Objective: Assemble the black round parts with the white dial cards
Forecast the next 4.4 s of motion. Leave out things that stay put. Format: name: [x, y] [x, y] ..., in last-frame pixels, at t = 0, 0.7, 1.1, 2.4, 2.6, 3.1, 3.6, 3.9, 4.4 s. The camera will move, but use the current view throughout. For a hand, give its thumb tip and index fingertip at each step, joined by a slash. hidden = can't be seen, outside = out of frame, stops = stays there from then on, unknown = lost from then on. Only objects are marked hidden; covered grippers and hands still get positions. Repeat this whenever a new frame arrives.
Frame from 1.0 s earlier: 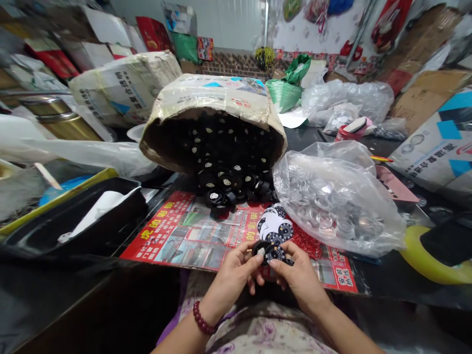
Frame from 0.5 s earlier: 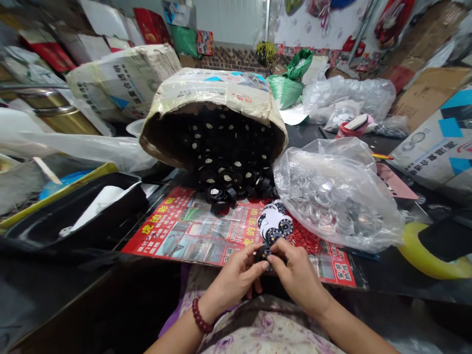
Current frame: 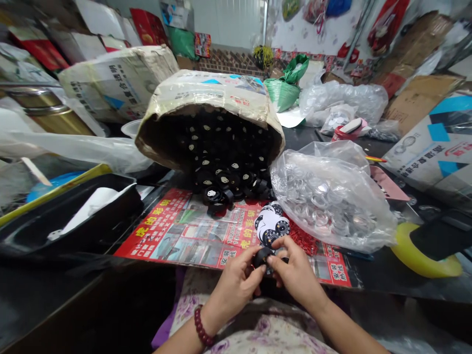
black round plastic casing: [263, 259] [254, 255] [254, 245] [265, 246] [269, 246] [270, 245] [264, 243] [256, 248] [273, 254]
round printed dial card: [261, 254] [257, 253] [255, 244] [266, 246] [270, 246] [271, 244] [264, 242] [259, 246] [275, 255]
clear round plastic cover: hidden hidden hidden hidden hidden hidden hidden [325, 221] [279, 258]
left hand: [264, 264]/[266, 249] [263, 255]/[257, 247] [261, 246]/[258, 238] [269, 249]/[267, 238] [269, 249]/[268, 240] [269, 244]/[268, 238] [265, 239]/[264, 237] [266, 245]/[261, 243] [281, 264]/[275, 240]
right hand: [268, 257]/[271, 252] [305, 240]/[300, 245] [302, 240]/[298, 244] [272, 249]/[268, 252] [270, 251]/[275, 236] [273, 249]/[269, 242] [311, 222]/[305, 220] [322, 221]/[319, 222] [287, 251]/[279, 251]

